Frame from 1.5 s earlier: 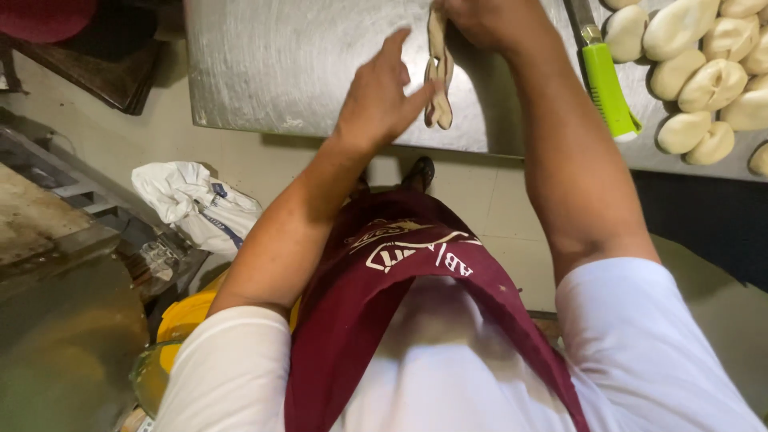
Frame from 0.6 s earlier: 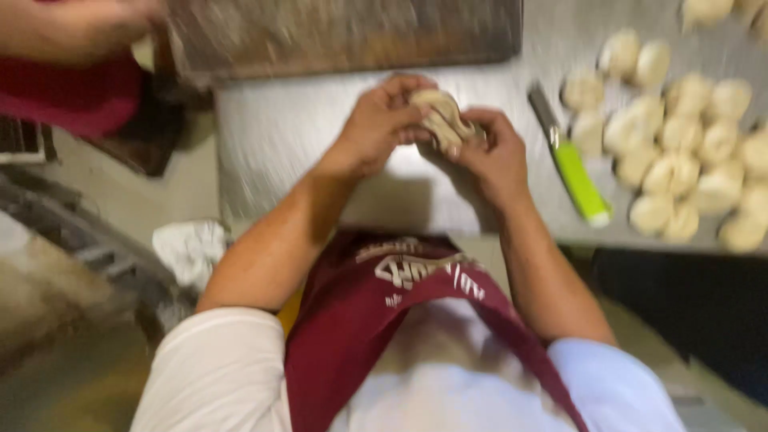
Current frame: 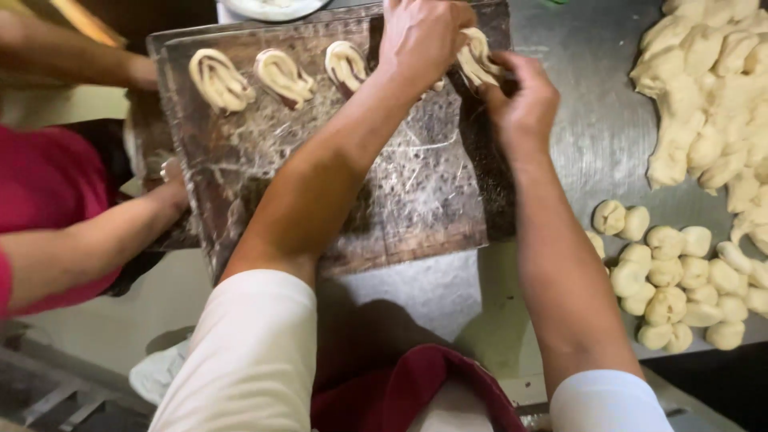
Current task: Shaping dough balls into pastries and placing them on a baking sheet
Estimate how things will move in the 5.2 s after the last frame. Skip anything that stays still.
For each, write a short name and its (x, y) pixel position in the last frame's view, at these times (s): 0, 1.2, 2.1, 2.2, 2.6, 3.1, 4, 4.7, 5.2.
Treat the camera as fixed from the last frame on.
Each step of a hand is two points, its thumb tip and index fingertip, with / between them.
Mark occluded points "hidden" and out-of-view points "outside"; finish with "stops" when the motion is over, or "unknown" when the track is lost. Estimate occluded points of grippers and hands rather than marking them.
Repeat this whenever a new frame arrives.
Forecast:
dark metal baking sheet: (336, 144) (321, 172) (324, 193) (325, 191) (289, 199) stops
green-handled knife: (592, 288) (592, 288) (592, 288) (592, 288) (592, 288) (592, 288) (553, 360) (493, 337) (500, 324)
filled dough piece: (478, 58) (472, 79) stops
filled dough piece: (584, 216) (584, 216) (611, 283) (585, 303) (492, 307) (483, 315) (503, 317) (491, 312) (497, 309)
left hand: (455, 40)/(460, 32) (180, 169)/(178, 149) (427, 283)/(433, 254) (425, 277)/(439, 253) (505, 348)/(509, 330) (526, 355)/(521, 329) (470, 338)/(466, 313) (482, 350)/(480, 308) (498, 337)/(500, 319)
right hand: (485, 84)/(490, 61) (515, 134)/(518, 119) (612, 290)/(624, 282) (587, 312)/(598, 302) (539, 305)/(537, 297) (452, 287)/(467, 283) (551, 396)/(554, 343) (504, 379)/(502, 339) (519, 363)/(513, 320)

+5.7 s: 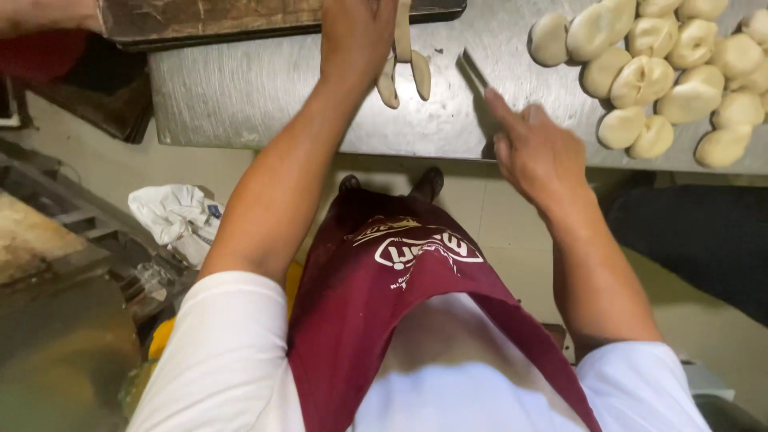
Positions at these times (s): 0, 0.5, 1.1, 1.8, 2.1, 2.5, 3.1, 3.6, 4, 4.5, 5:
dark metal baking sheet: (270, 17) (270, 17) (270, 17) (270, 17) (270, 17) (270, 17) (270, 17) outside outside (277, 53) (277, 53)
green-handled knife: (482, 90) (526, 89) (526, 89) (526, 89) (526, 89) (526, 89) (526, 89) (526, 89) (526, 89) (526, 89) (515, 108)
filled dough piece: (403, 54) (400, 54) (401, 92) (401, 99) (397, 96) (375, 65) outside outside outside hidden hidden
filled dough piece: hidden hidden hidden hidden hidden outside outside outside outside (381, 97) (384, 84)
left hand: outside/(373, 25) (369, 91)/(371, 75) (384, 129)/(365, 115) (409, 105)/(399, 96) (395, 100)/(391, 90) (344, 60)/(336, 38) outside outside outside (408, 146)/(401, 110) (427, 163)/(406, 94)
right hand: (501, 137)/(490, 94) (426, 90)/(428, 82) (403, 121)/(401, 110) (425, 94)/(415, 84) (425, 91)/(421, 85) (368, 77)/(369, 48) outside outside outside (366, 63)/(360, 29) unknown

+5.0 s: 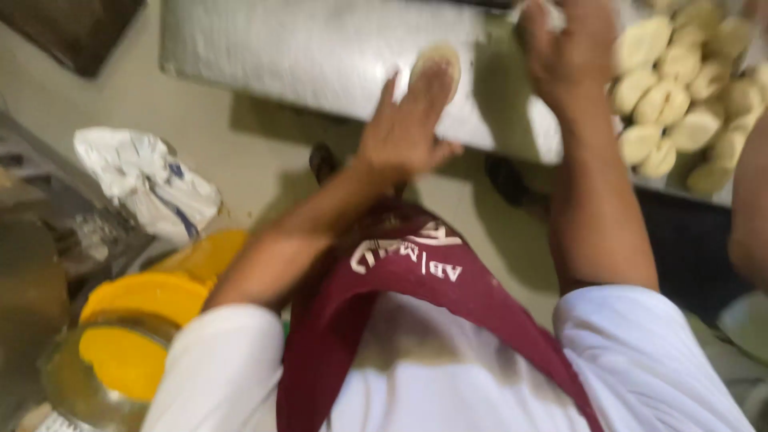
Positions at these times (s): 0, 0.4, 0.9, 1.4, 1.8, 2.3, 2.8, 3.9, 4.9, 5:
green-handled knife: (548, 120) (539, 132) (438, 147) (453, 171) (459, 156) (562, 119) (564, 102) stops
filled dough piece: (436, 70) (443, 93) (435, 91) (433, 89) (444, 91) (482, 84) (437, 54) hidden outside outside
left hand: (463, 159)/(456, 84) (457, 154)/(450, 75) (410, 134)/(426, 96) (411, 130)/(414, 94) (439, 112)/(436, 102) (467, 57)/(469, 81) (448, 81)/(423, 54) (421, 93)/(402, 60) outside outside

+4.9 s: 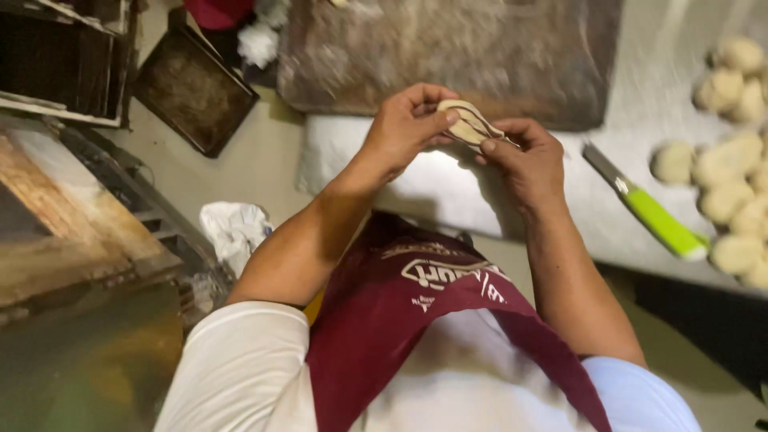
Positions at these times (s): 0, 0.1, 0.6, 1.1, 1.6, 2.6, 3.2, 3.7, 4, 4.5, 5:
dark metal baking sheet: (450, 54) (450, 54) (450, 54) (428, 46) (474, 105) stops
green-handled knife: (642, 204) (642, 204) (642, 204) (642, 204) (642, 204) (642, 204) (615, 234) (593, 259) (540, 246) (523, 222) (531, 204)
filled dough piece: (466, 122) (415, 48) outside outside hidden hidden hidden hidden hidden hidden hidden
filled dough piece: (673, 162) (673, 162) (673, 162) (668, 155) (525, 186) (509, 181) (523, 183) stops
left hand: (457, 115)/(455, 101) (413, 48)/(408, 28) outside (428, 71)/outside (496, 230)/(501, 200) (535, 236)/(538, 201) (557, 243)/(542, 183) (514, 215)/(497, 172) (508, 229)/(504, 189) (505, 240)/(507, 197) (523, 229)/(527, 205)
right hand: (481, 145)/(494, 131) (449, 91)/(459, 75) (415, 9)/outside (691, 159)/(672, 129) (545, 193)/(541, 163) (515, 144)/(514, 135) (586, 171)/(584, 153) (606, 289)/(598, 226) (541, 276)/(550, 219) (525, 265)/(528, 218) (541, 250)/(545, 203)

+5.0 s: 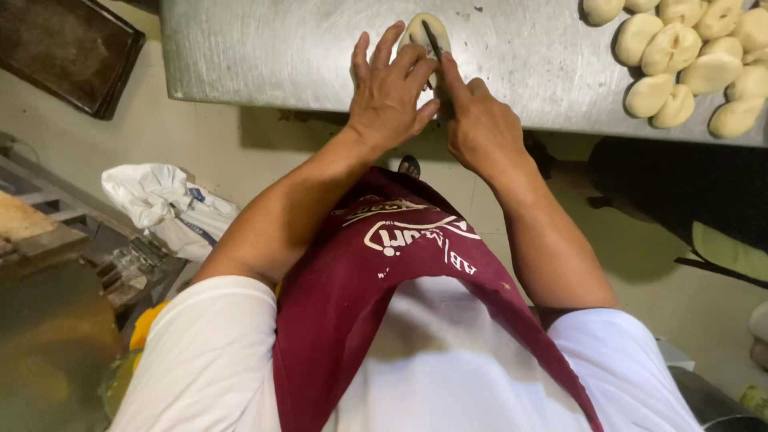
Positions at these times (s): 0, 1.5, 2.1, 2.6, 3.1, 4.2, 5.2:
green-handled knife: (442, 70) (568, 21) stops
filled dough piece: (426, 43) (415, 54) (431, 52) (453, 59) (452, 36) outside outside
left hand: (436, 100)/(434, 66) (431, 95)/(414, 96) (432, 58)/(418, 32) (445, 70)/(446, 57) (432, 41)/(412, 26) outside outside
right hand: (455, 115)/(451, 57) (432, 96)/(430, 87) (458, 31)/(458, 16) (467, 47)/(449, 39) (465, 59)/(460, 28) outside outside

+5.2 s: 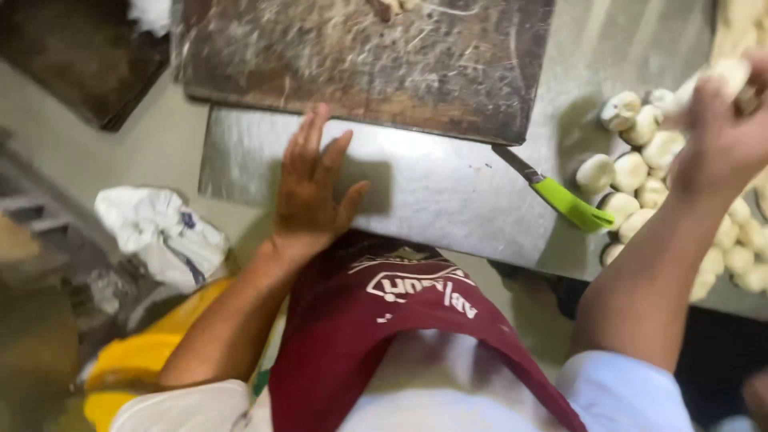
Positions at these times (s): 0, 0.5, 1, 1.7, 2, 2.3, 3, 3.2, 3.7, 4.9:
green-handled knife: (551, 191) (551, 191) (551, 191) (496, 255) (452, 245) (442, 226) (478, 250) (533, 208) (547, 188) (547, 188)
filled dough piece: (720, 82) (442, 192) (442, 191) (448, 196) (444, 196) (442, 194) (451, 200) (456, 200) (443, 180) (464, 210)
left hand: (367, 177)/(350, 130) (455, 242)/(453, 213) (470, 253)/(461, 209) (417, 221)/(415, 181) (423, 236)/(437, 203) (426, 240)/(434, 196) (450, 212)/(447, 209) (448, 157)/(443, 172) (422, 206)/(424, 194) (457, 219)/(455, 213)
right hand: (699, 77)/(720, 68) (437, 170)/(442, 151) (458, 121)/(471, 135) (485, 275)/(499, 228) (447, 264)/(455, 220) (438, 249)/(445, 208) (488, 284)/(483, 237) (534, 245)/(534, 205) (469, 206)/(467, 199) (481, 207)/(482, 200)

